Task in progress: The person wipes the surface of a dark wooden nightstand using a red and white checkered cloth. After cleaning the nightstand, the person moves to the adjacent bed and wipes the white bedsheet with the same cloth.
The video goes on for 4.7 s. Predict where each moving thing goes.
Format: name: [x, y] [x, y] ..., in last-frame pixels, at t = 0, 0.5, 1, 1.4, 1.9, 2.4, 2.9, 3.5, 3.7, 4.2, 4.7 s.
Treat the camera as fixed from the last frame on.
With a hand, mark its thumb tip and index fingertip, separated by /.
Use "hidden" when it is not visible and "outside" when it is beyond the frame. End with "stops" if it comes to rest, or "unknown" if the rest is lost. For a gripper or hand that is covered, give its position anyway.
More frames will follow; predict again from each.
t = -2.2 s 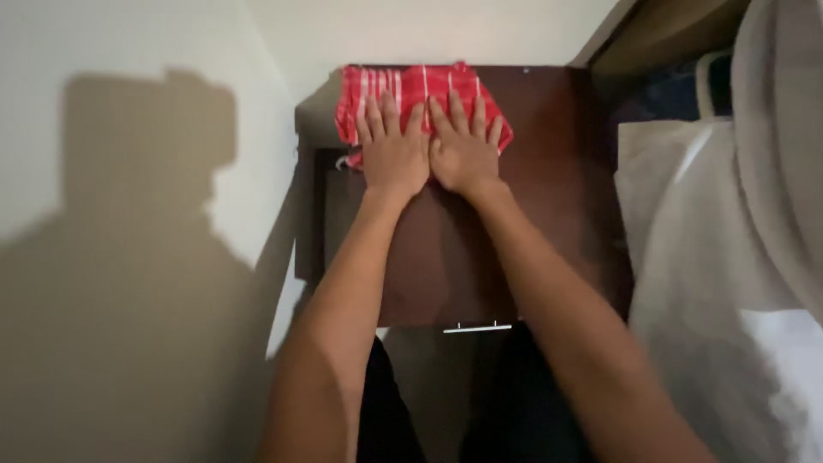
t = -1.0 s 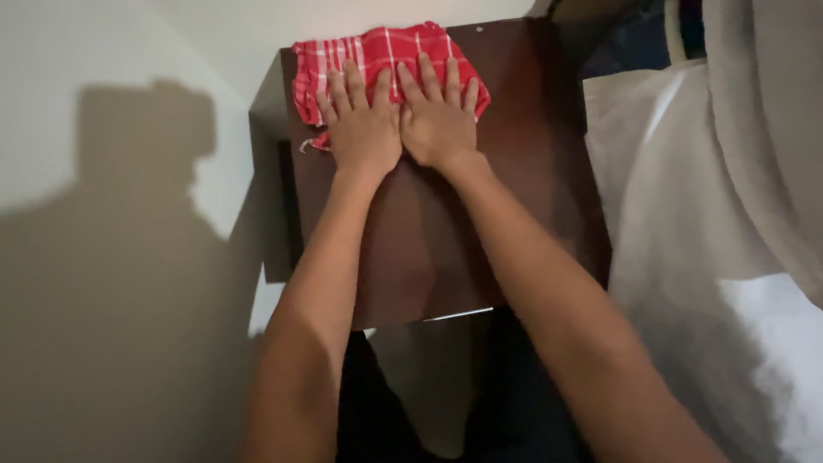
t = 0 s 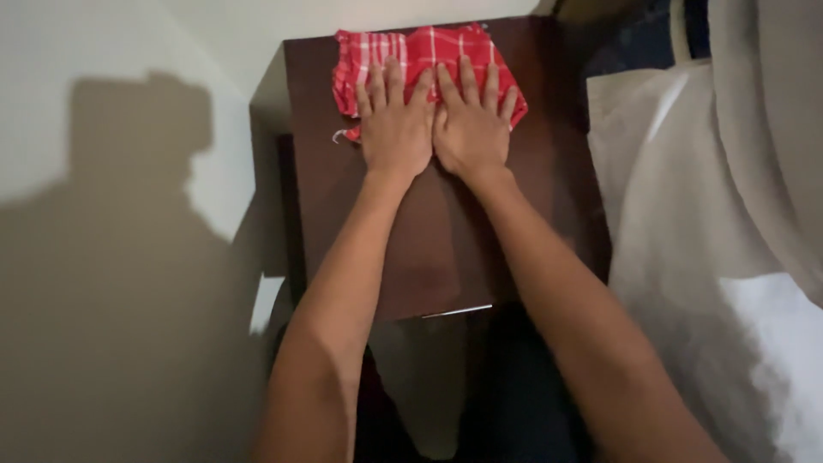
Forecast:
red and white checkered cloth: [424, 77] [429, 83] [432, 104] [436, 110] [434, 117] [436, 151] [473, 111] [537, 170] [535, 157] [523, 142] [528, 152]
left hand: [433, 103]/[423, 69] [438, 111]/[427, 76] [438, 130]/[427, 97] [443, 136]/[431, 102] [444, 135]/[429, 105] [446, 178]/[433, 142] [481, 125]/[448, 88] [545, 194]/[518, 148] [539, 181]/[516, 136] [532, 161]/[506, 120] [532, 172]/[511, 129]
right hand: [439, 107]/[444, 65] [445, 115]/[448, 72] [447, 135]/[449, 93] [452, 141]/[452, 99] [454, 141]/[450, 101] [455, 180]/[457, 139] [491, 131]/[499, 87] [552, 201]/[568, 152] [549, 188]/[564, 140] [537, 166]/[551, 122] [543, 179]/[560, 133]

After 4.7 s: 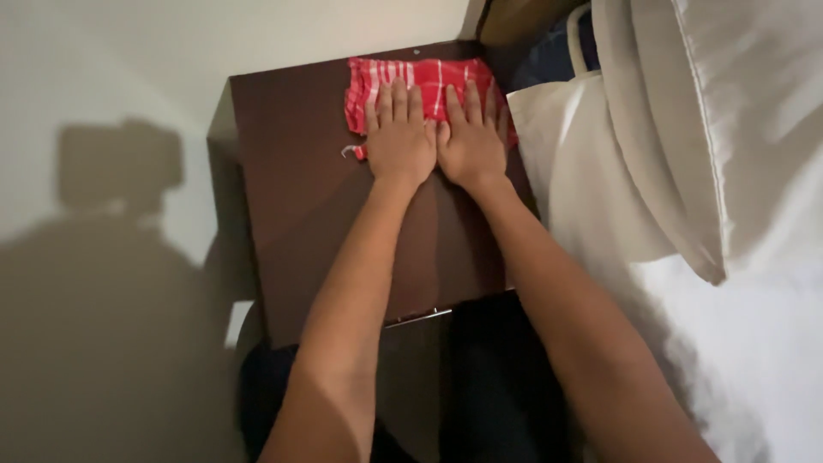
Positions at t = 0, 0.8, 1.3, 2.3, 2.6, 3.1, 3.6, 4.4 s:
red and white checkered cloth: [427, 103] [395, 74] [386, 35] [382, 81] [372, 73] [350, 10] [346, 8] [369, 17]
left hand: [432, 120]/[412, 85] [400, 96]/[379, 57] [393, 54]/[372, 20] [395, 102]/[367, 70] [374, 98]/[355, 58] [354, 29]/outside [351, 23]/outside [375, 36]/outside
right hand: [440, 124]/[452, 86] [407, 100]/[417, 58] [400, 58]/[409, 20] [397, 102]/[405, 62] [384, 99]/[391, 55] [363, 30]/outside [361, 26]/outside [382, 38]/outside

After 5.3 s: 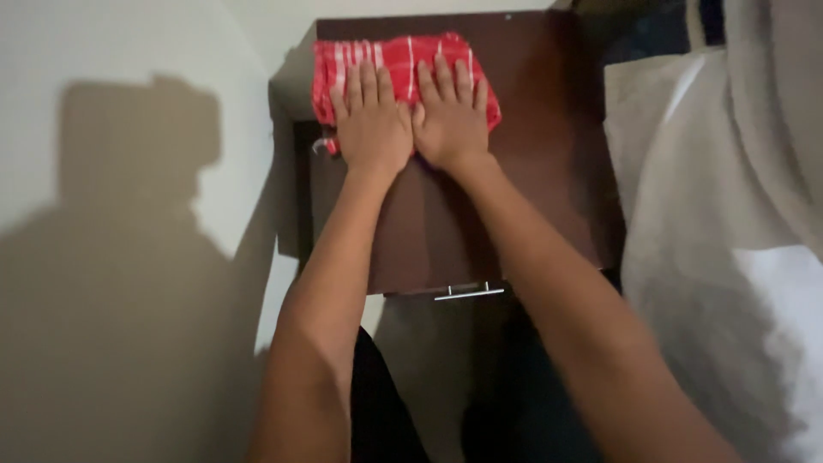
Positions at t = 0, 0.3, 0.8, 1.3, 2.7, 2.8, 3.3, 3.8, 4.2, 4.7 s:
red and white checkered cloth: [404, 85] [397, 115] [396, 137] [395, 161] [427, 157] [430, 155] [431, 116] [411, 58] [400, 15] [402, 12]
left hand: [404, 102]/[378, 68] [399, 134]/[372, 96] [397, 155]/[371, 121] [396, 166]/[368, 139] [425, 177]/[401, 133] [428, 179]/[405, 135] [436, 137]/[407, 96] [416, 76]/[385, 37] [406, 29]/outside [405, 26]/outside
right hand: [415, 107]/[425, 64] [409, 138]/[420, 94] [411, 160]/[417, 116] [408, 169]/[412, 132] [437, 183]/[457, 135] [438, 184]/[459, 134] [446, 140]/[457, 92] [427, 79]/[435, 31] [415, 31]/outside [415, 27]/outside

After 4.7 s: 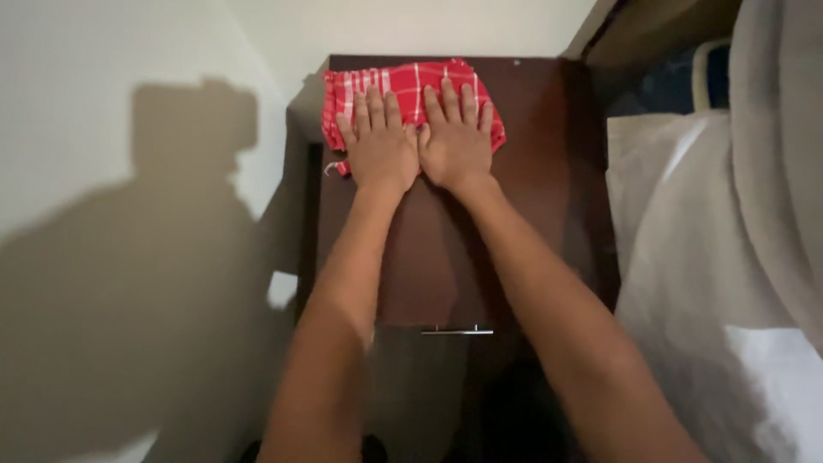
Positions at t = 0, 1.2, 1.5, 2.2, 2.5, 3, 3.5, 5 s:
red and white checkered cloth: [410, 109] [464, 205] [464, 176] [460, 181] [457, 190] [464, 152] [476, 156] [487, 170]
left hand: [411, 124]/[385, 93] [465, 223]/[447, 181] [466, 190]/[444, 153] [462, 192]/[439, 156] [458, 203]/[438, 166] [467, 163]/[445, 130] [477, 166]/[460, 131] [488, 180]/[473, 147]
right hand: [421, 127]/[432, 87] [473, 227]/[489, 184] [474, 195]/[486, 155] [471, 200]/[485, 161] [464, 208]/[481, 170] [475, 168]/[485, 133] [487, 173]/[502, 138] [498, 186]/[516, 155]

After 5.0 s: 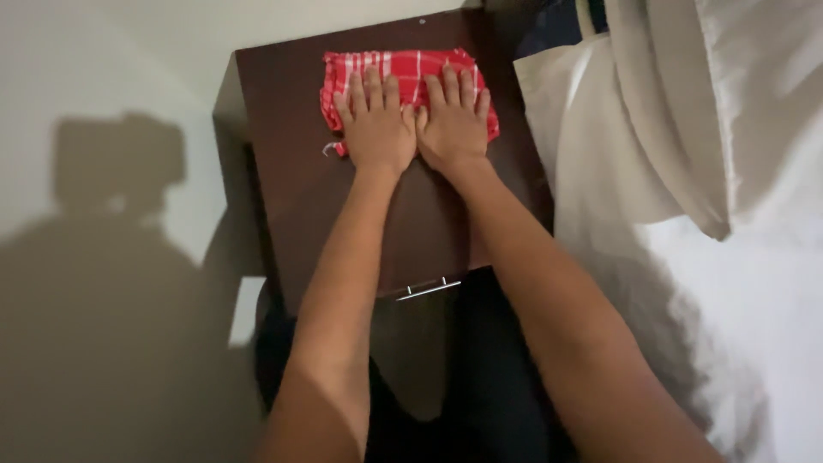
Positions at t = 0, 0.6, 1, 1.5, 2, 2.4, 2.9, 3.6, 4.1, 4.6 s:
red and white checkered cloth: [406, 96] [400, 110] [406, 117] [430, 142] [432, 134] [422, 137] [419, 137] [415, 140] [376, 86] [377, 105]
left hand: [408, 106]/[387, 75] [403, 120]/[383, 90] [408, 126]/[387, 97] [432, 153]/[411, 118] [434, 141]/[414, 111] [422, 138]/[400, 110] [419, 147]/[398, 117] [417, 151]/[396, 121] [378, 93]/[354, 69] [381, 116]/[356, 89]
right hand: [420, 110]/[433, 74] [414, 125]/[425, 90] [418, 131]/[430, 97] [442, 159]/[458, 122] [445, 149]/[457, 112] [433, 141]/[443, 106] [431, 150]/[443, 116] [428, 154]/[436, 115] [390, 95]/[393, 59] [390, 116]/[394, 77]

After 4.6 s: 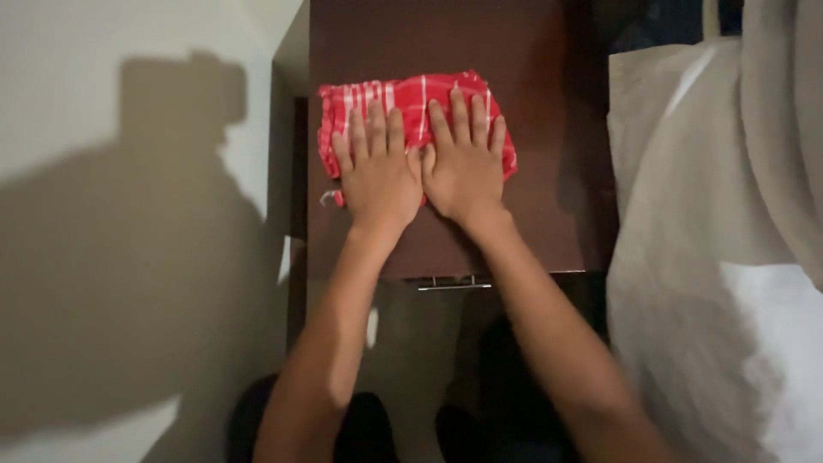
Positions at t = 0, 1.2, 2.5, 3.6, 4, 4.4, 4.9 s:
red and white checkered cloth: [413, 132] [378, 179] [385, 212] [388, 206] [391, 193] [399, 201] [399, 196]
left hand: [416, 147]/[391, 110] [378, 206]/[355, 167] [392, 233]/[365, 193] [396, 235]/[371, 191] [401, 215]/[372, 173] [401, 233]/[381, 185] [405, 226]/[384, 182]
right hand: [426, 148]/[438, 104] [384, 206]/[386, 162] [398, 237]/[400, 189] [403, 233]/[404, 185] [407, 218]/[410, 167] [417, 225]/[414, 174] [414, 224]/[411, 171]

